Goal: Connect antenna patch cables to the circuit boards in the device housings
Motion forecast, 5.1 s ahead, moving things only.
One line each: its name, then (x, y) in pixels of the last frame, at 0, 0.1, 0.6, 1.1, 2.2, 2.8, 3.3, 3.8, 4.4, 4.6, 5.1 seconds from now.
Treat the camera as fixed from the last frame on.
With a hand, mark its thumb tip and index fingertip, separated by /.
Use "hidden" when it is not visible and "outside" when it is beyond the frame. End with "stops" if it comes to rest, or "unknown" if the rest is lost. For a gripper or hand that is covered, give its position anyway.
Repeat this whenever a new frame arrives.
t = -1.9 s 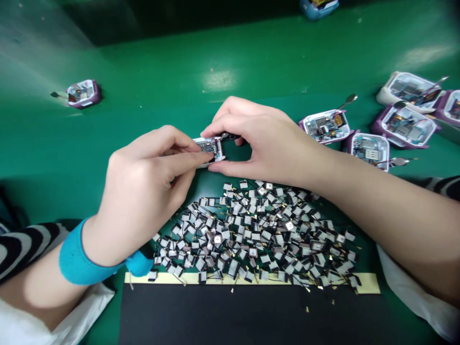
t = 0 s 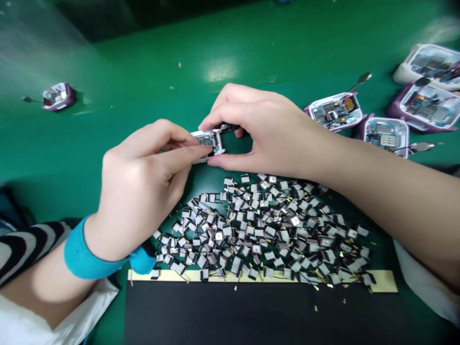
white device housing with circuit board: (208, 144) (207, 144) (209, 143) (209, 143) (202, 145) (200, 146) (199, 147) (197, 146) (195, 156) (188, 154) (211, 154)
thin black pressing tool: (227, 127) (227, 128) (227, 127) (228, 127) (240, 102) (202, 132) (205, 141) (208, 116) (225, 160) (214, 143) hidden
left hand: (197, 154)/(212, 149) (197, 152)/(211, 149) (201, 156)/(212, 150) (205, 151)/(210, 152) (203, 150)/(214, 153) (188, 152)/(205, 164) (197, 151)/(200, 162) (188, 152)/(210, 154) (206, 175)/(195, 86) (204, 172)/(186, 93) (201, 171)/(194, 98)
right hand: (209, 163)/(205, 135) (209, 163)/(206, 135) (211, 162)/(209, 139) (213, 160)/(205, 138) (227, 105)/(207, 106) (197, 145)/(194, 140) (192, 147)/(200, 151) (208, 110)/(204, 117) (208, 163)/(203, 153) (205, 162)/(199, 153) (220, 153)/(212, 154)

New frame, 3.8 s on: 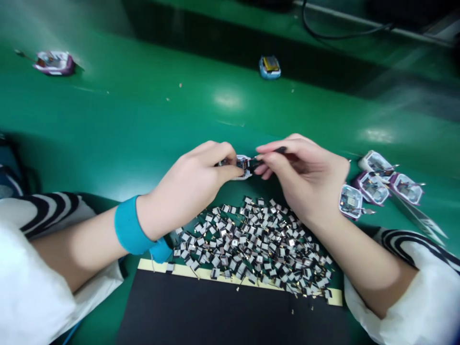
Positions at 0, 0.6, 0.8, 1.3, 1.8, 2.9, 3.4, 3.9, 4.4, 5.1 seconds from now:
thin black pressing tool: (269, 156) (259, 184) (253, 170) hidden hidden hidden hidden hidden hidden hidden
left hand: (236, 170)/(244, 175) (237, 190)/(261, 131) (236, 187)/(251, 132) (234, 186)/(253, 135) (235, 183)/(254, 126) unknown
right hand: (272, 153)/(265, 155) (245, 183)/(240, 173) (242, 181)/(237, 172) (251, 176)/(243, 175) (255, 172)/(244, 169) unknown

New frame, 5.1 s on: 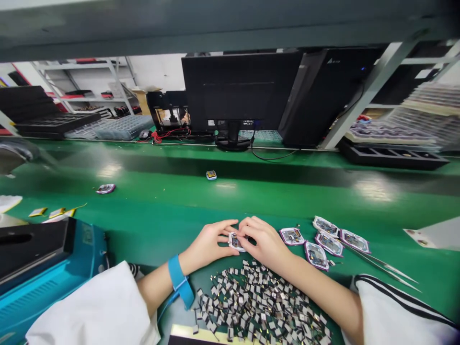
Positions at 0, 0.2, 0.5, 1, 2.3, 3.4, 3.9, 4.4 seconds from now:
white device housing with circuit board: (237, 241) (237, 241) (236, 241) (235, 241) (185, 195) stops
purple device housing with circuit board: (292, 236) (292, 236) (292, 236) (292, 236) (246, 238) (250, 239) (244, 235) (242, 233)
left hand: (239, 254)/(239, 223) (239, 254)/(239, 222) (239, 254)/(239, 222) (239, 251)/(240, 222) (240, 266)/(250, 264) (240, 245)/(249, 232) (239, 248)/(243, 224) (236, 241)/(241, 210)
right hand: (239, 236)/(241, 241) (240, 236)/(239, 240) (237, 234)/(238, 237) (236, 238)/(232, 235) (242, 246)/(239, 231) (247, 243)/(247, 229) (248, 240)/(250, 232) (239, 236)/(242, 232)

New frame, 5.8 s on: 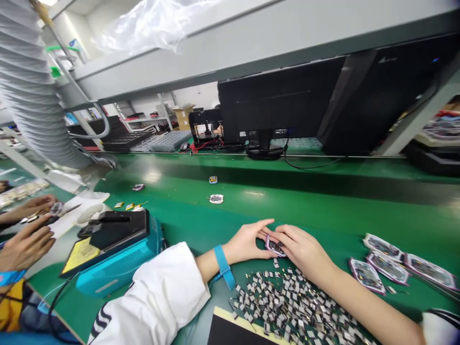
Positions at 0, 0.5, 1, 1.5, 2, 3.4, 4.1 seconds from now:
purple device housing with circuit board: (275, 245) (270, 238) (272, 238) (273, 240) (271, 241) (236, 196) (236, 196)
white device housing with circuit board: (382, 247) (382, 247) (382, 247) (382, 247) (382, 247) (290, 237) (284, 245)
left hand: (278, 259)/(276, 220) (276, 249)/(272, 217) (278, 251)/(271, 218) (279, 253)/(271, 218) (279, 254)/(274, 221) (266, 257)/(277, 252) (252, 253)/(264, 254)
right hand: (279, 239)/(270, 236) (274, 233)/(271, 234) (275, 230)/(271, 230) (274, 234)/(274, 235) (275, 237)/(277, 237) (295, 233)/(288, 229) (291, 254)/(282, 230)

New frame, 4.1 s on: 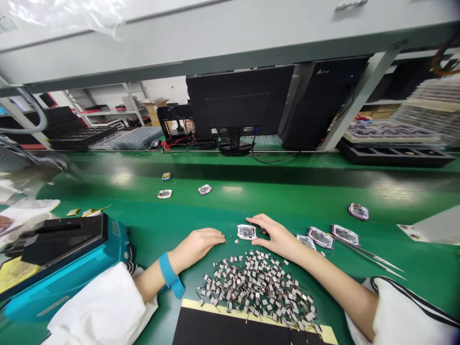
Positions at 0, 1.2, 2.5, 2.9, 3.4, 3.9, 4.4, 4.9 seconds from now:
white device housing with circuit board: (247, 232) (233, 227) (234, 229) (234, 229) (233, 228) (230, 228) stops
thin black pressing tool: hidden (247, 226) (247, 226) (247, 226) (246, 226) (246, 224) (246, 223) (237, 227)
left hand: (218, 243)/(229, 243) (231, 231)/(232, 232) unknown
right hand: (252, 239)/(245, 219) (236, 236)/(232, 220) (237, 235)/(233, 222) (237, 236)/(232, 222) (236, 237)/(231, 223) (249, 225)/(242, 220) (245, 227)/(242, 221) (236, 231)/(237, 230)

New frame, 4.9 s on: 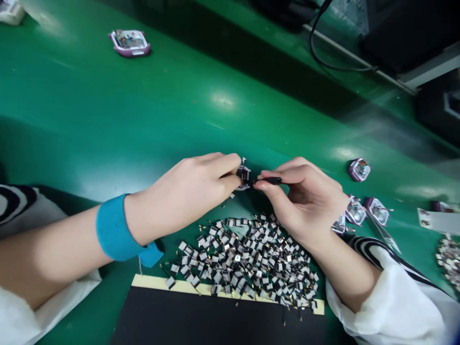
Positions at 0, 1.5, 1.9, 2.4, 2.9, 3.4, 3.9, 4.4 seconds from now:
white device housing with circuit board: (241, 177) (235, 179) (238, 179) (252, 180) (252, 185) (255, 183) (242, 179) (241, 180)
thin black pressing tool: (266, 180) (281, 166) hidden hidden hidden hidden hidden hidden
left hand: (238, 187)/(231, 187) (223, 173)/(234, 146) (235, 193)/(258, 143) (248, 193)/(268, 144) (249, 200)/(266, 150) (253, 200)/(265, 148) (243, 196)/(247, 160) (243, 196)/(247, 159)
right hand: (256, 186)/(266, 189) (274, 169)/(272, 175) (250, 182)/(241, 173) (260, 177)/(255, 169) (265, 178)/(250, 177) (261, 169)/(258, 172) (252, 179)/(245, 176) (244, 173)/(245, 174)

